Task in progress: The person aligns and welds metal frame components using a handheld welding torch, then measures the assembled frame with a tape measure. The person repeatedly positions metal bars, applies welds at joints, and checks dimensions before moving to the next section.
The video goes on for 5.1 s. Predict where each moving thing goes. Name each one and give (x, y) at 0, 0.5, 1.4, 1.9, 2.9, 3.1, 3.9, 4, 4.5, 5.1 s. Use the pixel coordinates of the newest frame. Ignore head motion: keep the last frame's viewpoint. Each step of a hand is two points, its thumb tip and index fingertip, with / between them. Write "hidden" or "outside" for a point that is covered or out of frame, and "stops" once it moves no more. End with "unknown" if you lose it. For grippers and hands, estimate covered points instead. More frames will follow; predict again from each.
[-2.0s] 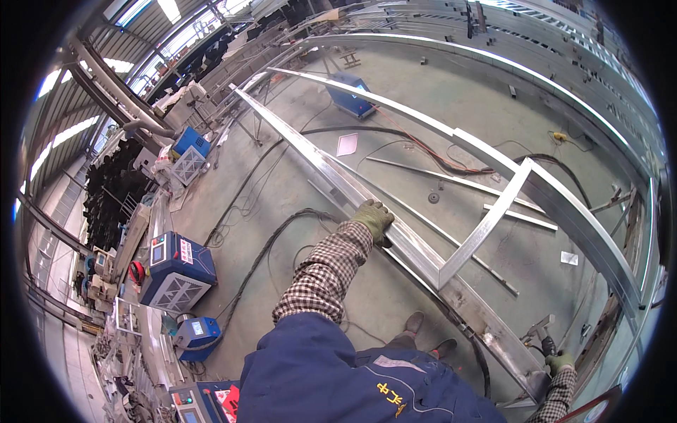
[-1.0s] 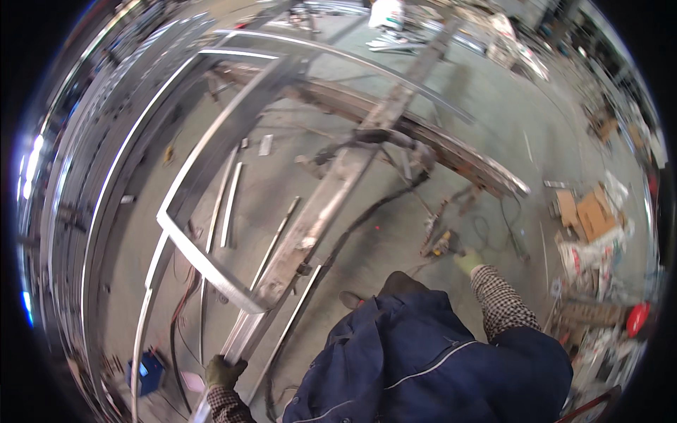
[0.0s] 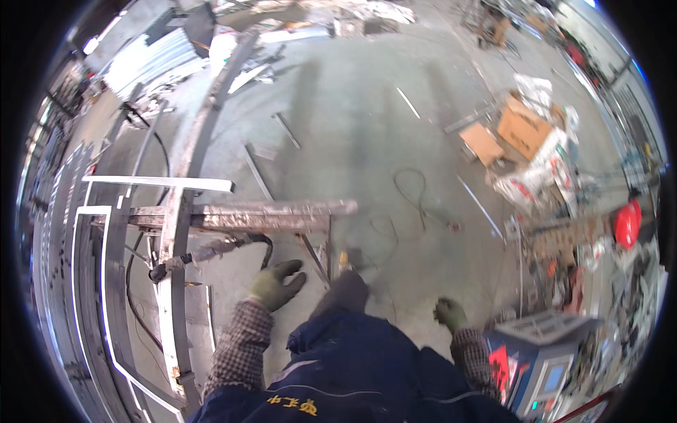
left hand: (304, 277)/(299, 263) (356, 207)/(348, 207) (347, 171)/(345, 182) (280, 49)/(275, 54) (234, 22)/(231, 26) (230, 14)/(230, 16) (184, 40)/(186, 38) (176, 45)/(178, 43) (145, 81)/(146, 80) (120, 108)/(122, 106)
right hand: (436, 303)/(437, 300) (460, 277)/(461, 278) (418, 93)/(418, 95) (386, 83)/(387, 87) (262, 10)/(262, 13) (248, 3)/(245, 7) (179, 29)/(179, 33) (170, 32)/(171, 36) (134, 70)/(135, 72) (108, 99)/(110, 101)

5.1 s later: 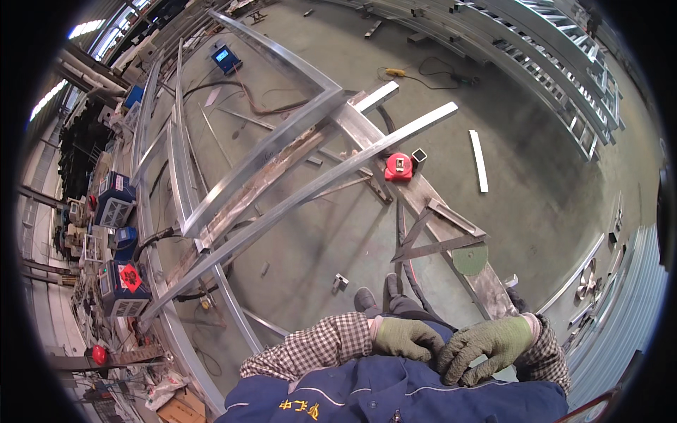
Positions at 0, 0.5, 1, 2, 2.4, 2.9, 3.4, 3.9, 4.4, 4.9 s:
red tape measure: (398, 167) (398, 167) (398, 167) (363, 184) (334, 259) (315, 324) (321, 399) outside outside outside
metal triangle square: (439, 233) (439, 233) (439, 233) (429, 223) (422, 207) (400, 223) (400, 223) hidden hidden hidden
left hand: (427, 362)/(443, 362) (422, 341)/(441, 343) (403, 303)/(425, 308) (373, 198)/(361, 165) (341, 263)/(331, 243) (338, 330)/(308, 305) (325, 387)/(314, 377) outside outside outside
right hand: (468, 384)/(447, 383) (467, 358)/(444, 349) (442, 305)/(416, 304) (450, 216)/(454, 209) (447, 201)/(452, 191) (379, 268)/(371, 253) (333, 404)/(301, 398) outside outside outside

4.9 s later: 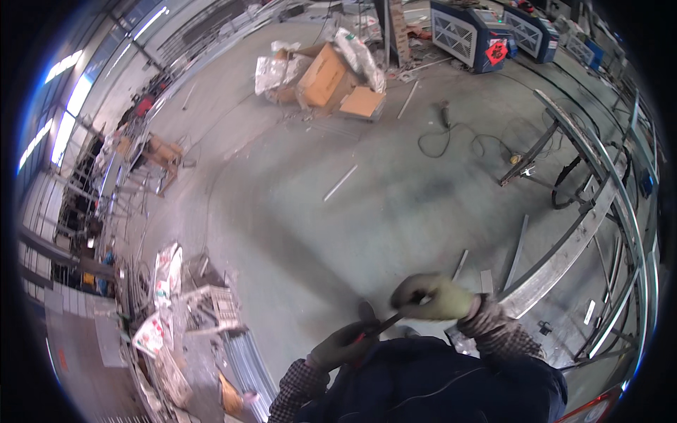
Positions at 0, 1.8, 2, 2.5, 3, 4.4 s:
red tape measure: (360, 344) (456, 62) (480, 48) (505, 36) (521, 30) (588, 52)
left hand: (371, 343)/(373, 326) (458, 96)/(460, 109) (478, 76)/(476, 79) (509, 61)/(507, 63) (521, 48)/(521, 54) (584, 61)/(588, 67)
right hand: (408, 315)/(404, 305) (458, 65)/(455, 64) (482, 50)/(478, 47) (505, 29)/(502, 30) (521, 28)/(522, 30) (588, 50)/(587, 50)

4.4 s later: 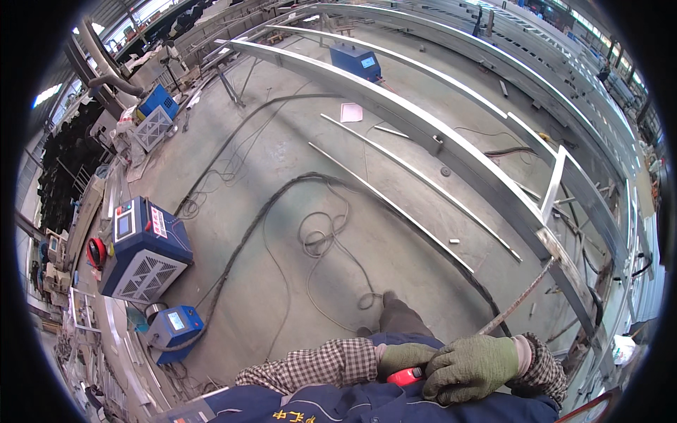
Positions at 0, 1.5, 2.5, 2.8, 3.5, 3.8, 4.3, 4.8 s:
red tape measure: (404, 378) (244, 122) (249, 68) (249, 63) (278, 55) (287, 55) (283, 55) (276, 52)
black marker pen: hidden (260, 76) (243, 66) (242, 61) (233, 60) (251, 49) (255, 48) (248, 47)
left hand: (429, 383)/(450, 370) (248, 111)/(255, 112) (248, 63)/(253, 64) (246, 58)/(250, 60) (233, 52)/(236, 54) (248, 54)/(252, 50) stops
right hand: (440, 402)/(426, 397) (261, 75)/(256, 86) (246, 62)/(251, 66) (247, 61)/(250, 65) (277, 53)/(280, 58) (285, 54)/(288, 58) (282, 55)/(284, 57) (275, 51)/(277, 54)

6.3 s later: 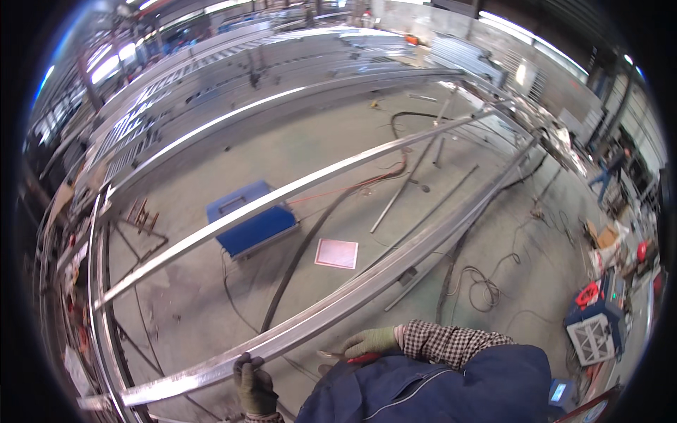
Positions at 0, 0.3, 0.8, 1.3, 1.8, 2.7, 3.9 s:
red tape measure: (363, 357) (389, 344) (392, 340) (374, 345) (369, 345) (373, 346) (390, 355)
black marker pen: (255, 364) (322, 326) (369, 348) (339, 338) (336, 336) (340, 335) (351, 354)
left hand: (245, 365)/(246, 355) (322, 327)/(329, 324) (361, 317)/(373, 323) (344, 337)/(353, 342) (344, 339)/(351, 343) (347, 340)/(355, 344) (361, 356)/(365, 352)
right hand: (345, 355)/(342, 357) (375, 337)/(367, 338) (379, 330)/(367, 331) (361, 334)/(351, 336) (357, 335)/(347, 337) (359, 335)/(350, 336) (370, 350)/(360, 351)

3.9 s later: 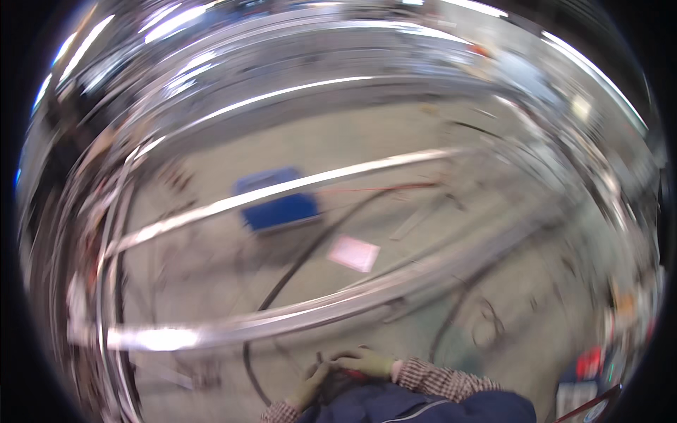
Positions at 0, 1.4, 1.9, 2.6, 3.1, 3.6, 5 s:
red tape measure: (357, 373) (184, 421) (158, 419) (92, 335) stops
long thin metal bar: hidden (133, 369) (133, 369) (133, 369) (133, 369) (146, 364) (114, 413)
black marker pen: (319, 360) outside outside outside hidden hidden hidden
left hand: (327, 365)/(335, 362) outside outside outside outside outside outside
right hand: (336, 362)/(330, 359) outside/(191, 420) outside/(164, 417) (92, 331)/(96, 322) (88, 323)/(90, 317) (169, 386)/(174, 381) (111, 412)/(113, 410)

